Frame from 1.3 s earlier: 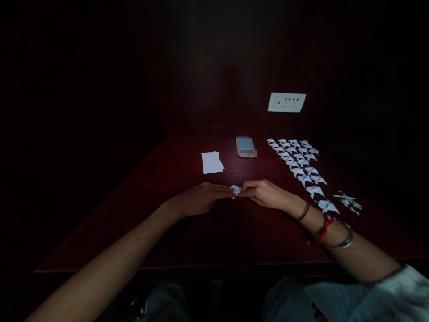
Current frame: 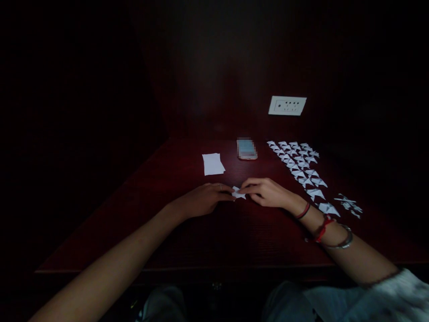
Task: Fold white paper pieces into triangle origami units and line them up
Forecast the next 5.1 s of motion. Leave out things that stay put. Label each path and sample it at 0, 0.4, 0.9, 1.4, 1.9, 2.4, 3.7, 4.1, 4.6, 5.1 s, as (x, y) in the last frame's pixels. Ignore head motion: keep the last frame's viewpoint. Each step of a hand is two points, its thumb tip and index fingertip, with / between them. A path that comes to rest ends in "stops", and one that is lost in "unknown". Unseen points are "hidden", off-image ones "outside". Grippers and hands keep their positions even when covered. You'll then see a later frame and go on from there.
folded white origami unit: (238, 192) (237, 192) (237, 192) (237, 194) (243, 195) (246, 196) (247, 199) (247, 199) (246, 196) (247, 193)
left hand: (219, 199)/(237, 201) (219, 198)/(236, 200) (220, 198)/(237, 200) (217, 198)/(234, 200) (224, 202)/(243, 200) (228, 206)/(247, 202) (231, 205)/(248, 201) (233, 205)/(248, 202) (231, 204)/(245, 201) (235, 199)/(244, 198)
right hand: (253, 194)/(239, 195) (251, 196)/(235, 194) (254, 196)/(237, 193) (255, 196)/(245, 201) (245, 191)/(243, 189) (246, 195)/(243, 189) (253, 196)/(244, 197) (259, 197)/(251, 200) (256, 195)/(249, 197) (254, 187)/(244, 183)

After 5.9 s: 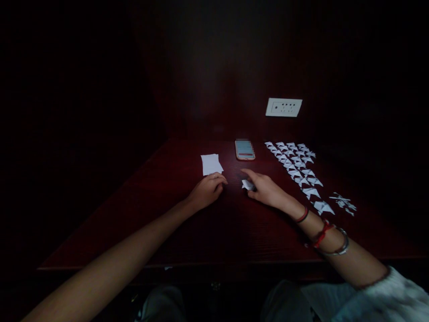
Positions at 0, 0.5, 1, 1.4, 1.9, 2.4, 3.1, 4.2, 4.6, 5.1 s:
folded white origami unit: (247, 185) (247, 189) (253, 192) (278, 185) (331, 183) (322, 182) (343, 187) (339, 189) (347, 202) (345, 197)
left hand: (221, 184)/(229, 184) (221, 186)/(229, 187) (224, 191)/(231, 191) (241, 195)/(249, 194) (281, 182)/(287, 181) (287, 185)/(293, 184) (288, 186)/(294, 186) stops
right hand: (249, 192)/(240, 170) (251, 192)/(243, 173) (258, 197)/(246, 176) (283, 190)/(271, 168) (335, 188)/(325, 168) (327, 188)/(317, 171) (347, 193)/(336, 173) (343, 194)/(334, 177) (353, 208)/(338, 189) (348, 201)/(336, 184)

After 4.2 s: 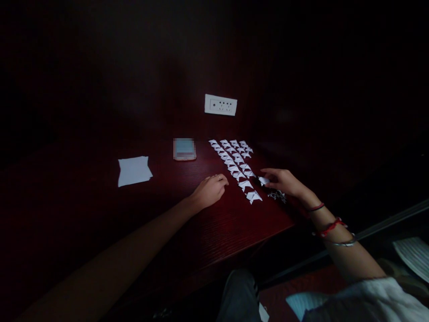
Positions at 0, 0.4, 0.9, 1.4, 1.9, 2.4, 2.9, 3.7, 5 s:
folded white origami unit: (263, 181) (270, 191) (268, 187) (267, 189) (275, 186) (277, 189) (276, 191) (273, 180) (257, 182)
right hand: (266, 185)/(261, 171) (273, 195)/(265, 181) (270, 190)/(263, 177) (270, 193)/(261, 179) (278, 190)/(270, 175) (282, 192)/(275, 183) (279, 193)/(270, 183) (275, 184)/(269, 172) (260, 184)/(254, 181)

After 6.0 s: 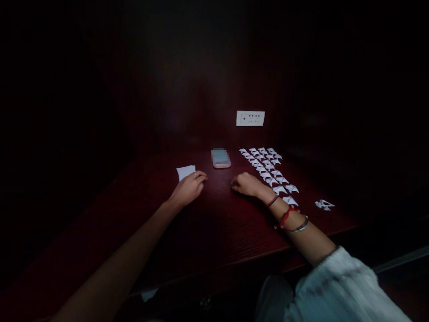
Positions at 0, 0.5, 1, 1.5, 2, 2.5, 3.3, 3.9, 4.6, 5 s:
white paper sheet: (186, 173) (186, 173) (189, 177) (187, 176) (213, 189) (210, 186) (221, 194) stops
left hand: (202, 183)/(209, 180) (182, 181)/(181, 175) (188, 187)/(188, 180) (186, 180)/(191, 176) (190, 188)/(192, 179) (190, 185)/(192, 179) (202, 196)/(208, 191) stops

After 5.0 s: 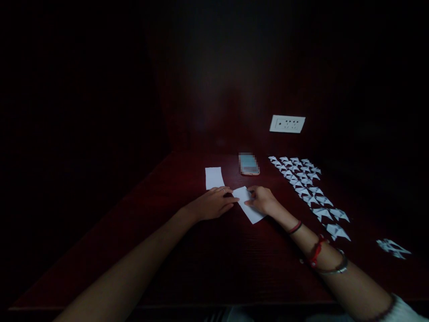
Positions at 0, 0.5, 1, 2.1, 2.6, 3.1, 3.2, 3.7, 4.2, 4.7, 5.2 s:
right hand: (246, 204)/(247, 190) (246, 202)/(242, 187) (252, 194)/(249, 181) (251, 204)/(241, 202) (247, 205)/(240, 203) (247, 204)/(240, 203) (247, 204)/(241, 203) (246, 204)/(240, 203) (247, 204)/(239, 203) (249, 204)/(238, 203) (246, 199)/(240, 198)

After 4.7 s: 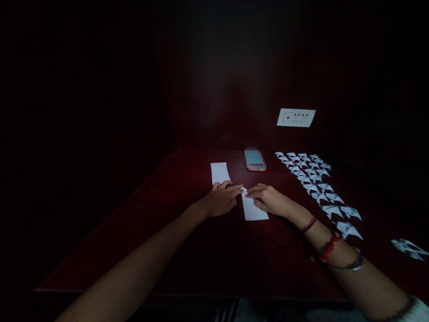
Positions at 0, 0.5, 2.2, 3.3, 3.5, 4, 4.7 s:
white paper sheet: (253, 206) (254, 206) (253, 205) (249, 208) (247, 207) (246, 206) (241, 205)
left hand: (236, 199)/(246, 192) (235, 198)/(245, 192) (235, 197)/(245, 192) (237, 204)/(253, 202) (235, 203)/(252, 202) (234, 201)/(250, 201) (237, 203)/(245, 198)

